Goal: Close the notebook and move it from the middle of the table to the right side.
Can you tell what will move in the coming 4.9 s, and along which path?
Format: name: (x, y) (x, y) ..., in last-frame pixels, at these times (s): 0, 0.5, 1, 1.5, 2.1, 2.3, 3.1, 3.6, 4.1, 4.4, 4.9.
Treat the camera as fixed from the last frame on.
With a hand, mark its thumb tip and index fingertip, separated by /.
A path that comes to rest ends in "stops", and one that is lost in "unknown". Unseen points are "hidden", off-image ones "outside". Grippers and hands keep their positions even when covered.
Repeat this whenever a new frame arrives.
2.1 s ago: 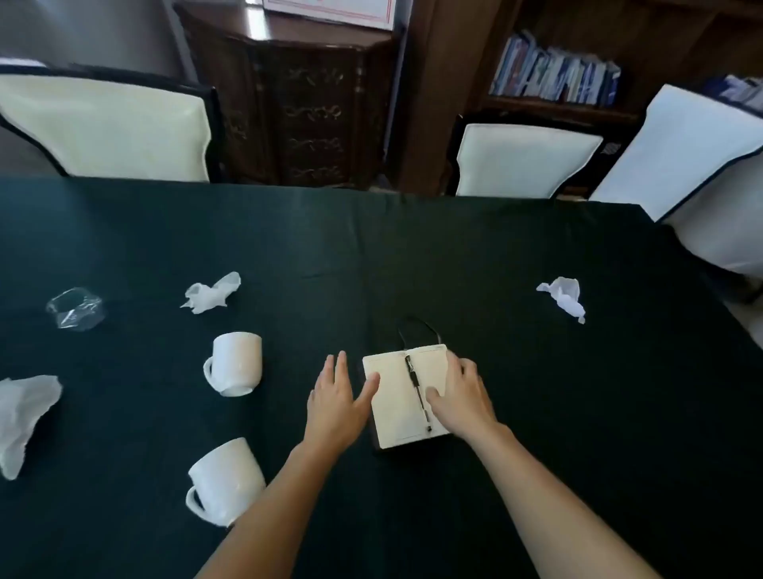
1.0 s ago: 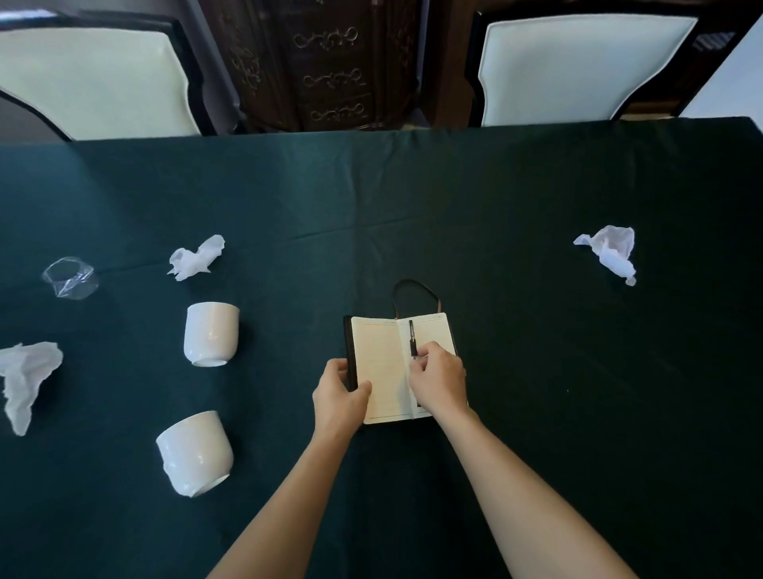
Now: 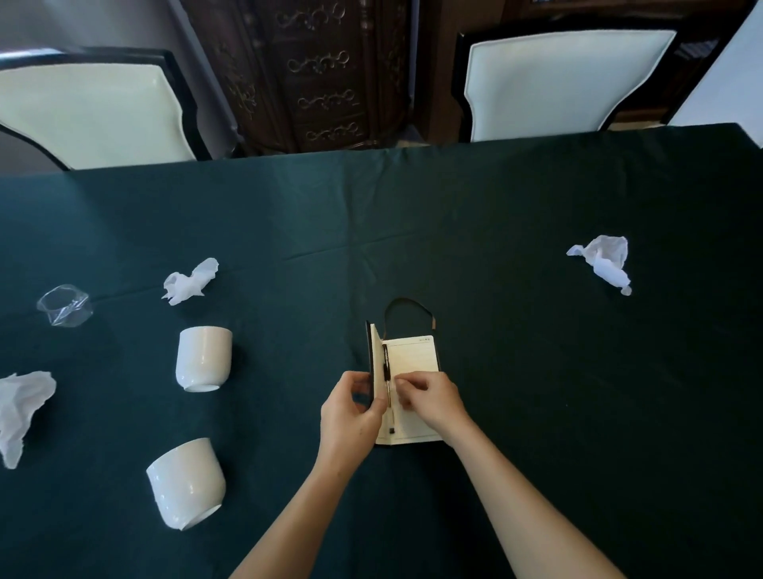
brown notebook: (403, 389) (417, 386) (420, 388) (410, 433) outside outside hidden hidden hidden hidden hidden
left hand: (385, 391)/(377, 381) (420, 398)/(409, 389) (421, 395)/(401, 380) (404, 445)/(394, 422) outside outside unknown
right hand: (399, 381)/(391, 383) (431, 388)/(444, 372) (433, 394)/(446, 378) (429, 443)/(429, 431) outside outside unknown

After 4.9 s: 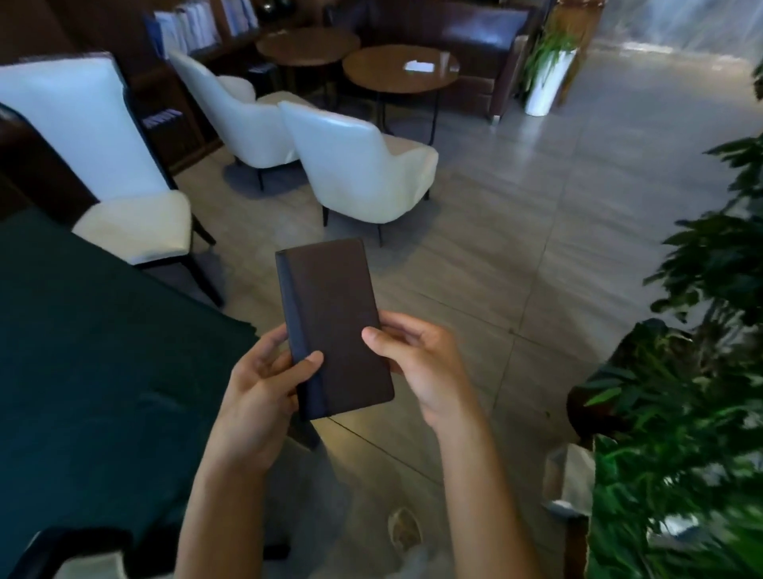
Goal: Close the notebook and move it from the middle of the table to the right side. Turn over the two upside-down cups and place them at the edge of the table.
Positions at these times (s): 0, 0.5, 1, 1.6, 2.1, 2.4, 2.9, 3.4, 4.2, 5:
brown notebook: (335, 328) (215, 334) (138, 333) (166, 353) (189, 355) (189, 355) (189, 354) (181, 346) hidden hidden
left hand: (314, 357)/(314, 323) (207, 360)/(195, 337) (134, 352)/(122, 342) (159, 364)/(146, 367) (177, 368)/(160, 378) (178, 371)/(161, 378) (178, 370)/(162, 377) (152, 365)/(143, 372) unknown
right hand: (367, 335)/(365, 315) (248, 333)/(238, 316) (160, 323)/(171, 312) (179, 341)/(188, 335) (201, 346)/(210, 339) (202, 347)/(210, 341) (202, 348)/(211, 342) (183, 342)/(174, 307) outside unknown

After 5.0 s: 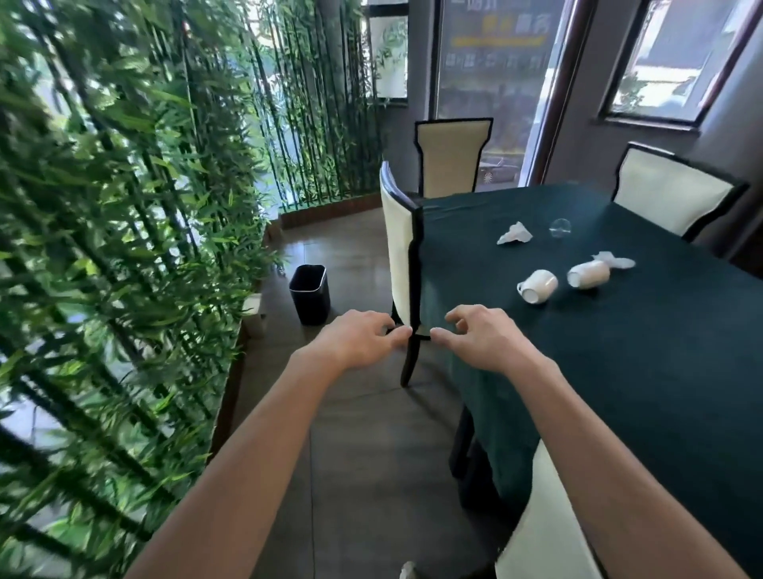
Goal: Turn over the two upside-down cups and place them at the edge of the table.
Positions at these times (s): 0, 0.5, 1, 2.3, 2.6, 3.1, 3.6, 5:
white mug: (539, 286) (539, 286) (539, 286) (539, 289) (539, 284) (540, 254) (531, 256) (527, 264)
left hand: (410, 328)/(395, 333) (461, 251)/(446, 262) (501, 251)/(492, 263) (524, 274)/(524, 275) (524, 271)/(522, 281) (532, 244)/(536, 252) (517, 254)/(529, 250) (564, 254)/(569, 258)
right hand: (429, 330)/(445, 319) (474, 265)/(483, 265) (512, 259)/(522, 264) (524, 272)/(554, 286) (525, 267)/(555, 282) (523, 239)/(553, 241) (515, 251)/(541, 251) (575, 260)/(600, 267)

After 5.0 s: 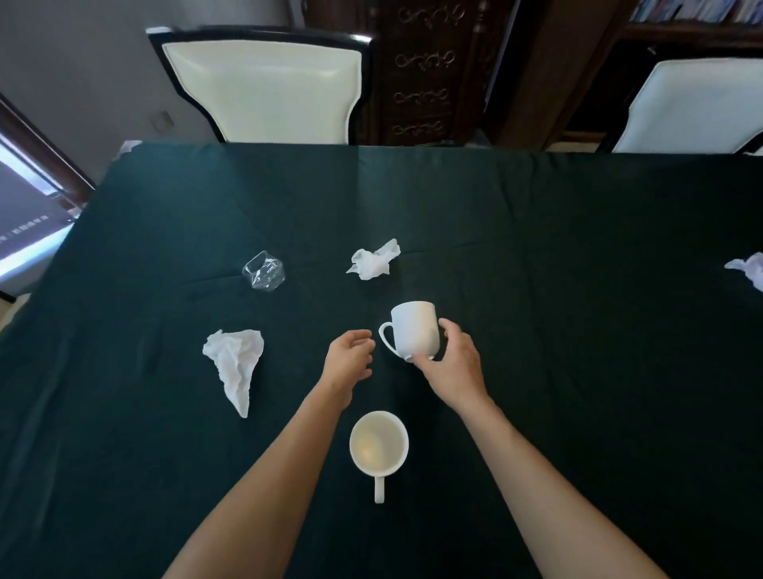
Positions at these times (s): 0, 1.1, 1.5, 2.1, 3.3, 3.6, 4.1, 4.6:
white mug: (415, 330) (428, 332) (467, 339) (465, 410) (453, 437) (453, 438) (456, 442) (459, 474)
left hand: (368, 344)/(370, 334) (389, 332)/(395, 328) (429, 359)/(434, 347) (458, 456)/(450, 436) (456, 491)/(450, 472) (390, 519)/(386, 510) (388, 484)/(395, 481) (375, 472)/(392, 504)
right hand: (415, 357)/(438, 324) (414, 350)/(445, 309) (438, 357)/(480, 312) (458, 457)/(467, 384) (466, 466)/(461, 400) (485, 485)/(486, 444) (448, 477)/(439, 478) (460, 485)/(441, 510)

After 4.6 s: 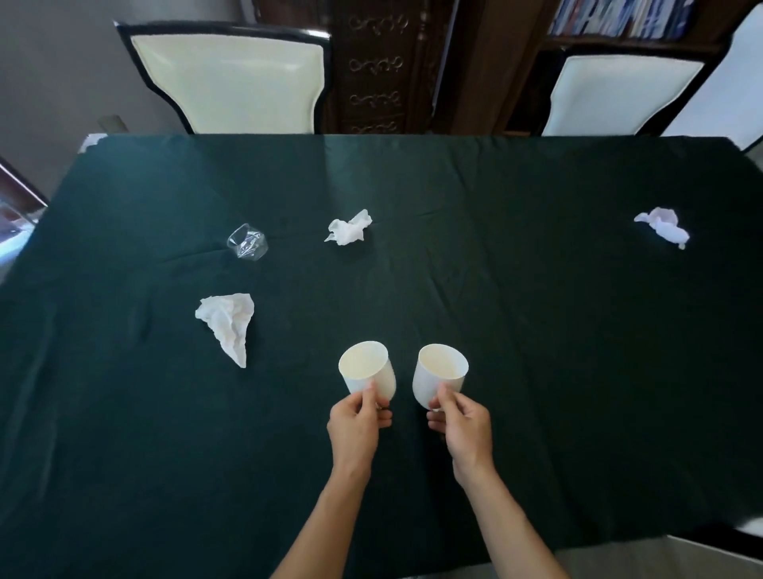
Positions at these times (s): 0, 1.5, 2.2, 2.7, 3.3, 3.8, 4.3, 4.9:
white mug: (367, 372) hidden outside outside outside outside outside outside
white mug: (440, 376) hidden outside outside outside outside outside outside

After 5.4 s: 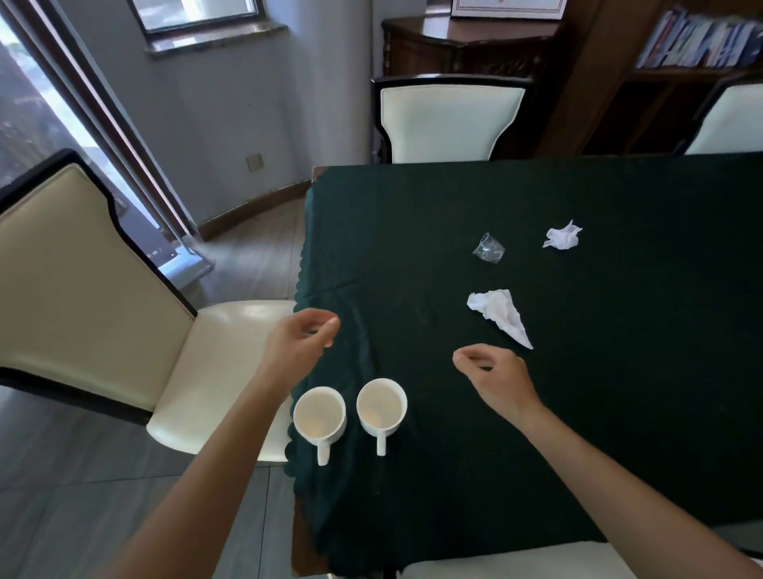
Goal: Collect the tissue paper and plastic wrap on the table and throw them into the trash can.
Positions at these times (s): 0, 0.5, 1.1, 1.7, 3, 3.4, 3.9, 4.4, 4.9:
large white tissue: (501, 314) (501, 314) (496, 311) (492, 308) (485, 288) (553, 279) (661, 361) (671, 309) (630, 253)
clear plastic wrap: (489, 248) (489, 248) (489, 248) (489, 248) (502, 247) (567, 267) (661, 344) (671, 292) (632, 242)
left hand: (333, 319)/(338, 321) (476, 301)/(481, 302) (480, 306)/(481, 307) (492, 304)/(494, 302) (485, 287)/(485, 284) (543, 278)/(559, 274) (671, 362)/(677, 355) (676, 303)/(669, 300) (633, 249)/(631, 248)
right hand: (457, 358)/(452, 360) (521, 316)/(517, 307) (495, 308)/(508, 285) (495, 294)/(489, 296) (507, 255)/(505, 264) (571, 273)/(566, 287) (667, 357)/(662, 369) (713, 291)/(693, 293) (632, 238)/(623, 230)

